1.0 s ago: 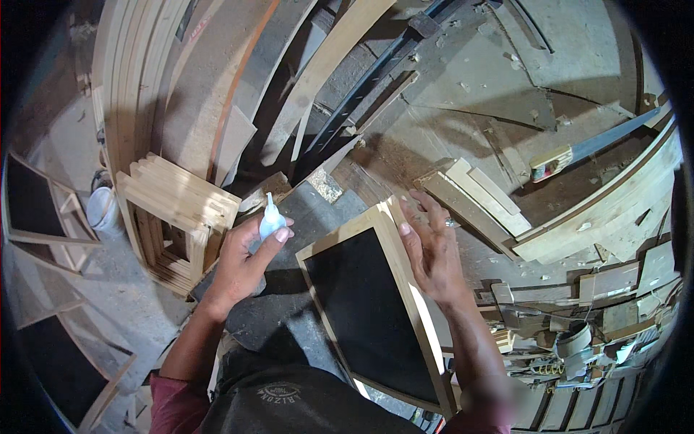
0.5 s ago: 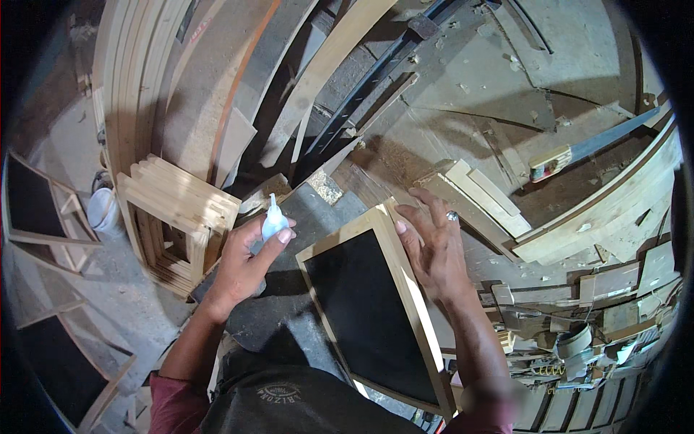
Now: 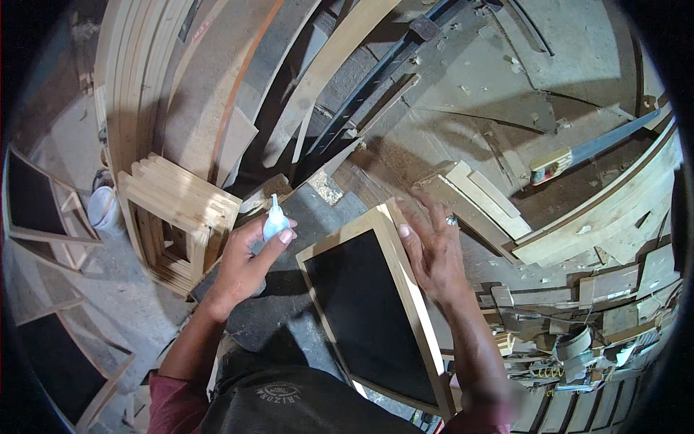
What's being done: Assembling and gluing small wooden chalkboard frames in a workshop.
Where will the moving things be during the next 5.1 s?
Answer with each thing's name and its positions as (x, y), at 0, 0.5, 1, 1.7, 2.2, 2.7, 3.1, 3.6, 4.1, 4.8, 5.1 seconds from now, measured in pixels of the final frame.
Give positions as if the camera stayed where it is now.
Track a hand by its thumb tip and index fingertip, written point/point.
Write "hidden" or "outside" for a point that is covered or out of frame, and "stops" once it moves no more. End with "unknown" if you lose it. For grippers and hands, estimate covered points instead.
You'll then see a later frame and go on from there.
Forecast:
small white glue bottle: (275, 222) (273, 223) (275, 224) (276, 225) (276, 225) (281, 226) (298, 231) (366, 274) (471, 226) (427, 227) (425, 229)
left hand: (287, 232)/(292, 229) (285, 234)/(289, 226) (287, 234)/(290, 225) (287, 234)/(290, 227) (287, 234)/(291, 226) (294, 236)/(297, 228) (310, 242)/(312, 234) (377, 296)/(385, 254) (338, 273)/(350, 252) (321, 245)/(326, 240) (316, 245)/(322, 241)
right hand: (401, 230)/(401, 202) (410, 227)/(408, 205) (405, 229)/(403, 212) (404, 227)/(401, 210) (399, 226)/(403, 208) (398, 233)/(400, 205) (399, 232)/(403, 198) (359, 302)/(361, 275) (470, 245)/(454, 241) (431, 230)/(425, 232) (427, 232)/(424, 237)

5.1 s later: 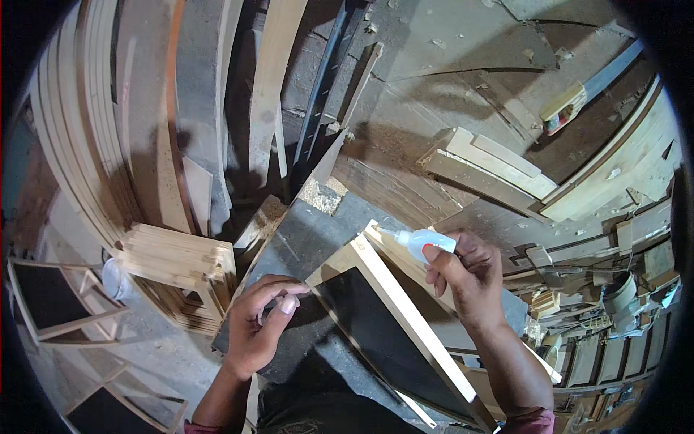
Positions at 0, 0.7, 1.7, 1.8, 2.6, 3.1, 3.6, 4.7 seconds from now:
small white glue bottle: (425, 244) (426, 246) (604, 389) (585, 412) (549, 415) (528, 400) (525, 399) outside
left hand: (294, 300)/(304, 288) (293, 303)/(302, 292) (334, 361)/(346, 343) (360, 374)/(369, 355) outside outside outside outside
right hand: (428, 250)/(427, 252) (427, 248)/(425, 250) (604, 401)/(603, 395) (584, 418)/(582, 414) (508, 387)/(507, 389) (500, 377)/(506, 375) (498, 380)/(506, 375) (480, 380)/(481, 373)

